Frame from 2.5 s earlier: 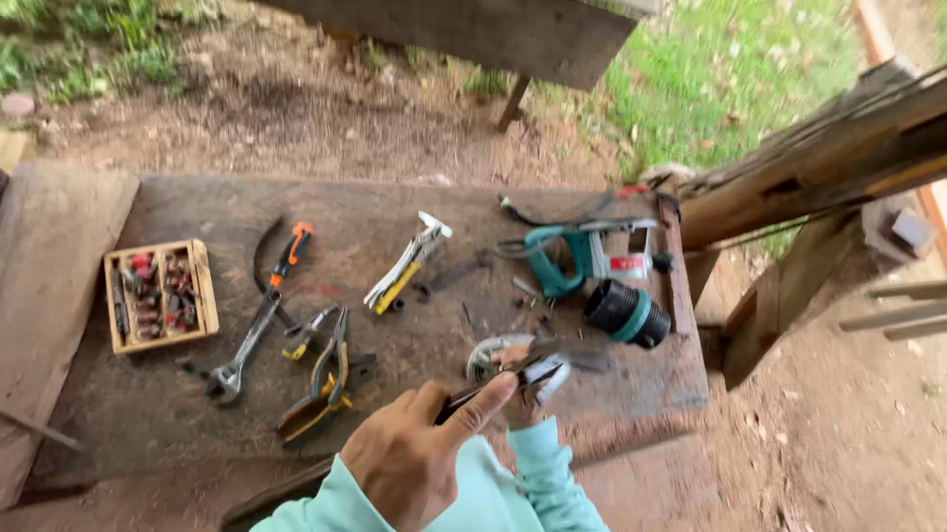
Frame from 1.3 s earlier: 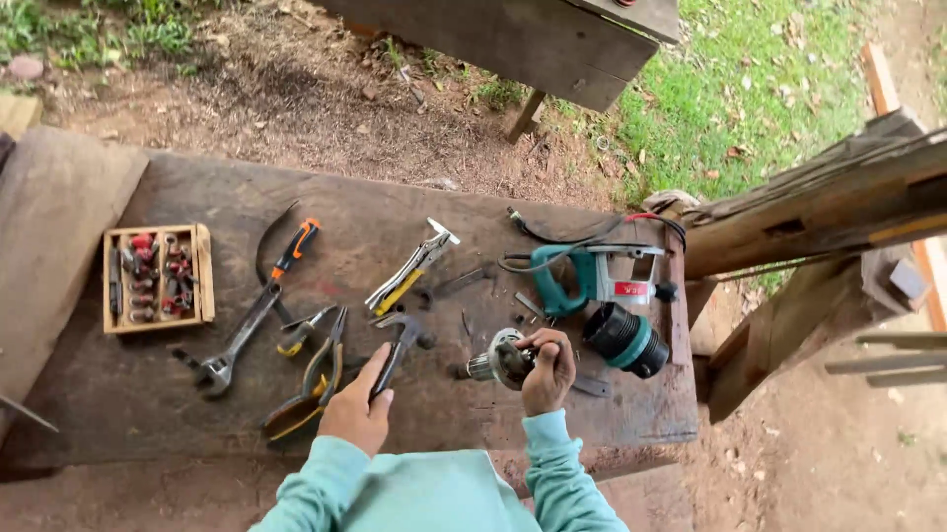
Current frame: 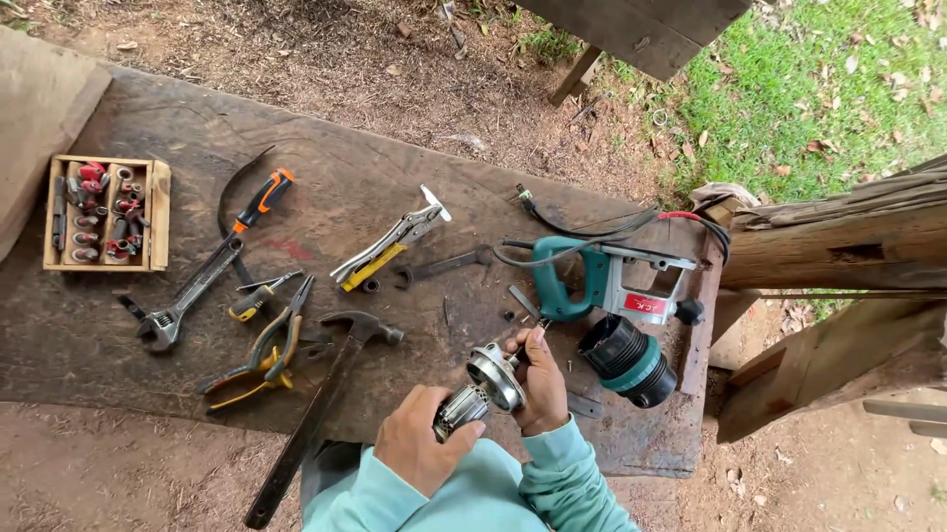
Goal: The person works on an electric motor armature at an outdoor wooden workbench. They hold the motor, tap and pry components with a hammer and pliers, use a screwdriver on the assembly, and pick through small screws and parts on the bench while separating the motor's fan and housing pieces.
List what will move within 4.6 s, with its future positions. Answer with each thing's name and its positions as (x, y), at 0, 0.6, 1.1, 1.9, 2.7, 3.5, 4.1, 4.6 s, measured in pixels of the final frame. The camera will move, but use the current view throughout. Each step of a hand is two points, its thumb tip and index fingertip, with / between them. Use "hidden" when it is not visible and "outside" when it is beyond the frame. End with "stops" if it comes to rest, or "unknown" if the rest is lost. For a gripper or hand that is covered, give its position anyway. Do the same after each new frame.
thin metal pin punch: (531, 338) (527, 346) (529, 344) (508, 351) (505, 352) (531, 340) (533, 342) (500, 335)
left hand: (477, 427)/(450, 403) (471, 422)/(462, 418) (458, 414)/(463, 418) (442, 405)/(456, 442) (479, 427)/(457, 442) (473, 446)/(445, 397) (457, 449)/(460, 422) (442, 426)/(453, 431)
right hand: (540, 332)/(524, 342) (541, 332)/(524, 343) (553, 327)/(530, 339) (528, 326)/(511, 340) (522, 326)/(504, 341) (549, 330)/(526, 341) (555, 331)/(526, 340) (519, 339)/(487, 335)

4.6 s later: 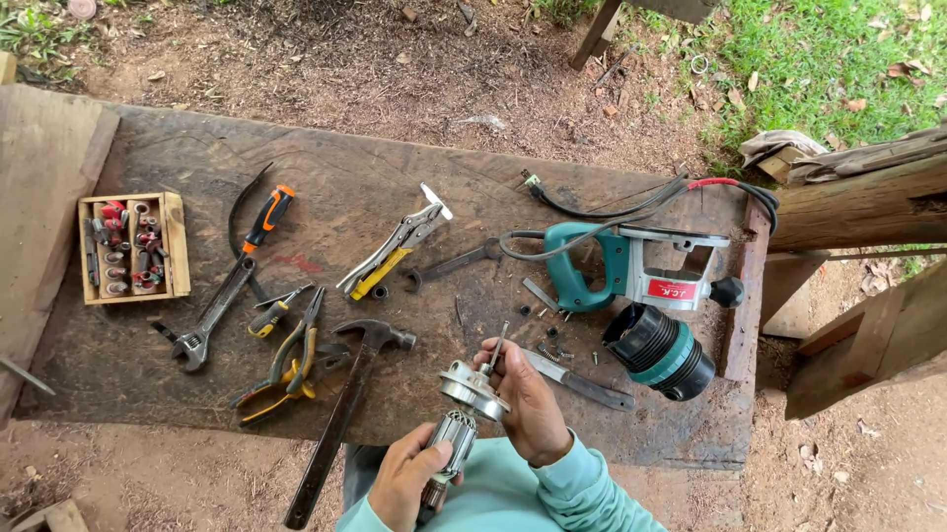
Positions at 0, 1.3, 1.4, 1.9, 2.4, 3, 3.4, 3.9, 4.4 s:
motor armature with round metal end plate: (462, 418) (466, 422) (466, 423) (471, 423) (471, 427) (469, 431) (460, 427) (475, 443) (462, 409)
thin metal pin punch: (497, 347) (500, 348) (500, 349) (506, 341) (522, 348) hidden hidden hidden hidden
left hand: (443, 443)/(459, 445) (453, 452)/(458, 450) (459, 453)/(458, 447) (473, 464)/(453, 436) (465, 470)/(449, 420) (482, 453)/(465, 406) (473, 431)/(455, 395) (487, 453)/(480, 407) (479, 424)/(463, 384)
right hand: (517, 350)/(485, 346) (524, 381)/(471, 354) (521, 385)/(470, 356) (522, 385)/(479, 354) (521, 414)/(489, 350) (545, 412)/(492, 400) (512, 429)/(483, 420) (549, 435)/(513, 429) (498, 415)/(507, 340)

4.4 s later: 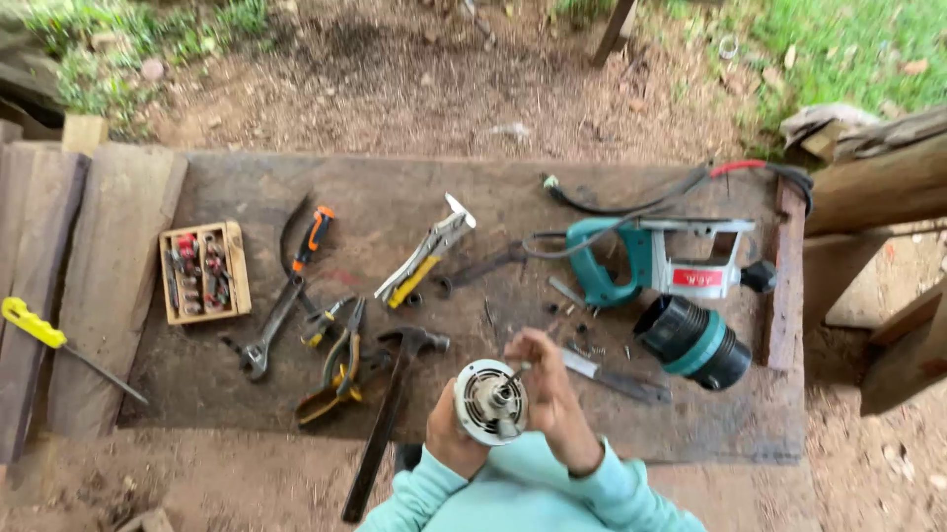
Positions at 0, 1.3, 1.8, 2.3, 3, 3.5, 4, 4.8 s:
claw hammer with dark handle: (389, 406) (386, 423) (362, 408) (399, 372) (475, 368) stops
motor armature with round metal end plate: (488, 402) (528, 388) (524, 394) (542, 417) (532, 416) (551, 396) (552, 404) (534, 405)
thin metal pin punch: hidden (497, 342) hidden hidden hidden hidden hidden (440, 335)
left hand: (505, 416)/(487, 378) (426, 404)/(407, 372) (434, 399)/(441, 367) (426, 367)/(406, 342) (407, 345)/(391, 336) (407, 345)/(397, 342) (394, 327)/(383, 322) (441, 342)/(445, 321)
right hand: (515, 403)/(524, 333) (510, 414)/(502, 389) (509, 417)/(505, 382) (532, 436)/(529, 392) (517, 431)/(515, 392) (535, 414)/(523, 381) (537, 421)/(524, 389) (525, 431)/(501, 398)

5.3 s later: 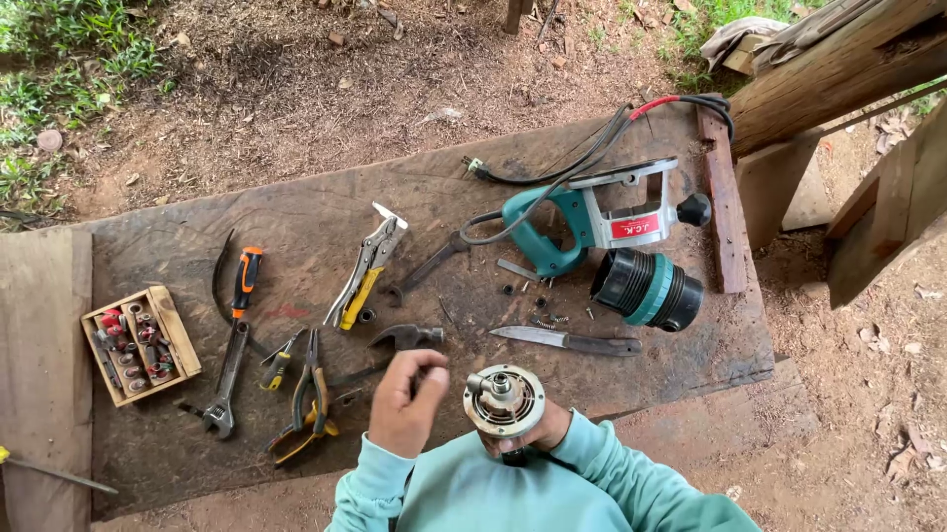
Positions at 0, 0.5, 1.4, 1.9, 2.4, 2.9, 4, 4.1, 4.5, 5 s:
motor armature with round metal end plate: (505, 409) (505, 401) (484, 394) (489, 400) (485, 410) (484, 417) (493, 418) (493, 414) (500, 401) (488, 408)
thin metal pin punch: (426, 372) (459, 390) hidden hidden hidden hidden hidden hidden hidden hidden
left hand: (427, 368)/(433, 361) (481, 388)/(466, 390) (432, 355)/(429, 374) (436, 357)/(432, 380) (432, 360)/(428, 382) (434, 360)/(424, 383) (451, 387)/(445, 396) (458, 395)/(449, 400) (468, 404)/(461, 402) (429, 370)/(447, 367)
right hand: (502, 451)/(472, 406) (491, 424)/(475, 393) (488, 403)/(462, 404) (510, 394)/(471, 410) (498, 415)/(459, 422) (494, 439)/(460, 426) (500, 459)/(469, 431) (502, 457)/(469, 427) (488, 458)/(475, 421) (497, 404)/(462, 416)

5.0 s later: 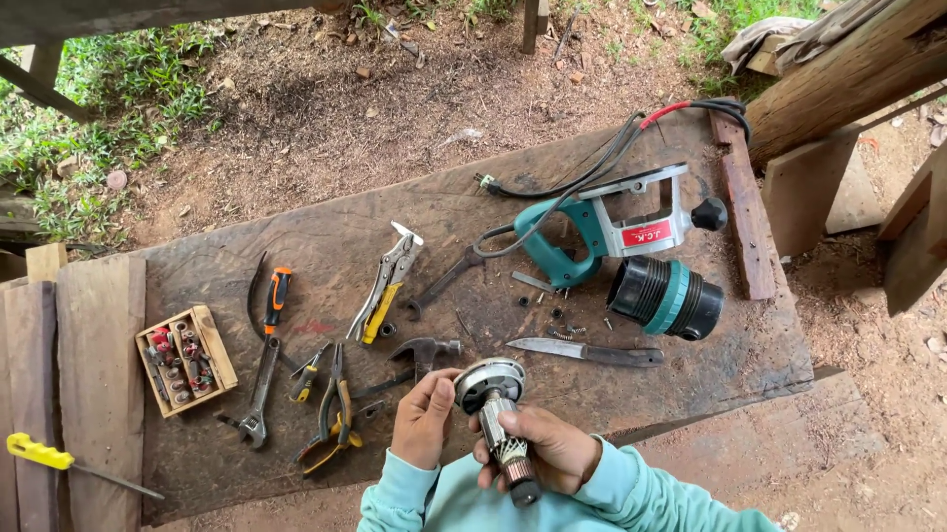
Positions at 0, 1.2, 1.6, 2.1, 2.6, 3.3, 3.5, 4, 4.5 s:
left hand: (444, 380)/(463, 377) (462, 415)/(457, 388) (462, 416)/(455, 387) (461, 446)/(484, 429) (461, 440)/(483, 422) (469, 437)/(486, 426) (475, 439)/(488, 429) (472, 440)/(489, 428) (477, 446)/(491, 434)
right hand: (508, 411)/(476, 425) (516, 421)/(476, 433) (505, 448)/(474, 441) (494, 462)/(476, 404) (492, 447)/(479, 391) (498, 449)/(482, 393) (499, 446)/(483, 392) (498, 443)/(484, 392) (504, 447)/(489, 385)

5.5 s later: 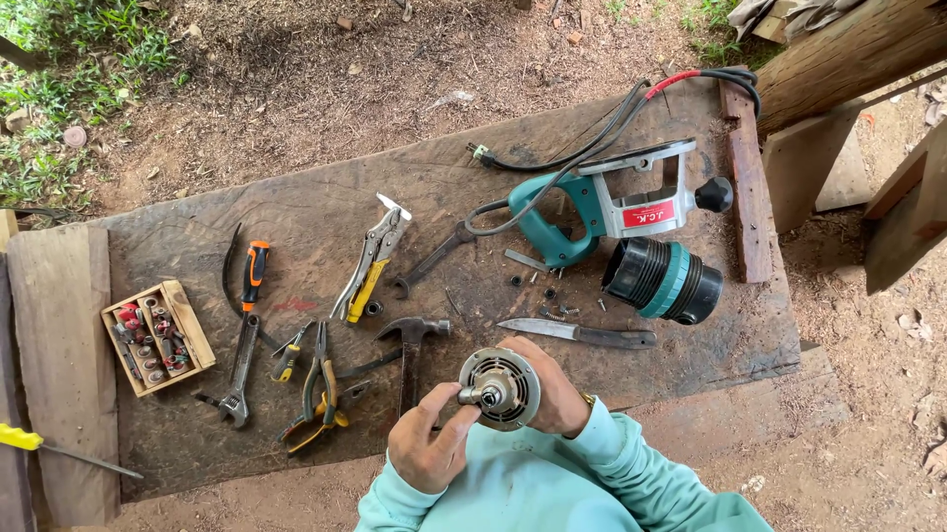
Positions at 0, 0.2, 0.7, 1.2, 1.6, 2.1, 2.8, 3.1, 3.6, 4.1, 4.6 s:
claw hammer with dark handle: (408, 392) (408, 392) (408, 392) (408, 392) (407, 396) (325, 461) (318, 463) (317, 469) (313, 478) (394, 433) (380, 426)
motor armature with round metal end plate: (499, 390) (497, 388) (497, 385) (510, 370) (513, 369) (520, 378) (519, 379) (520, 378) (523, 385) (526, 402) (525, 400)
left hand: (462, 418)/(472, 405) (463, 416)/(471, 403) (470, 418)/(469, 404) (392, 358)/(391, 349) (448, 381)/(413, 353) (412, 423)/(390, 371) (416, 429)/(401, 378) (419, 432)/(404, 379) (419, 436)/(400, 385) (442, 410)/(428, 386) (438, 388)/(421, 378)
right hand: (484, 420)/(481, 369) (483, 417)/(482, 369) (492, 435)/(482, 350) (503, 419)/(493, 339) (505, 416)/(497, 347) (508, 422)/(502, 353) (513, 428)/(505, 355) (512, 428)/(505, 355) (515, 435)/(508, 363) (528, 456)/(510, 363) (523, 454)/(509, 358)

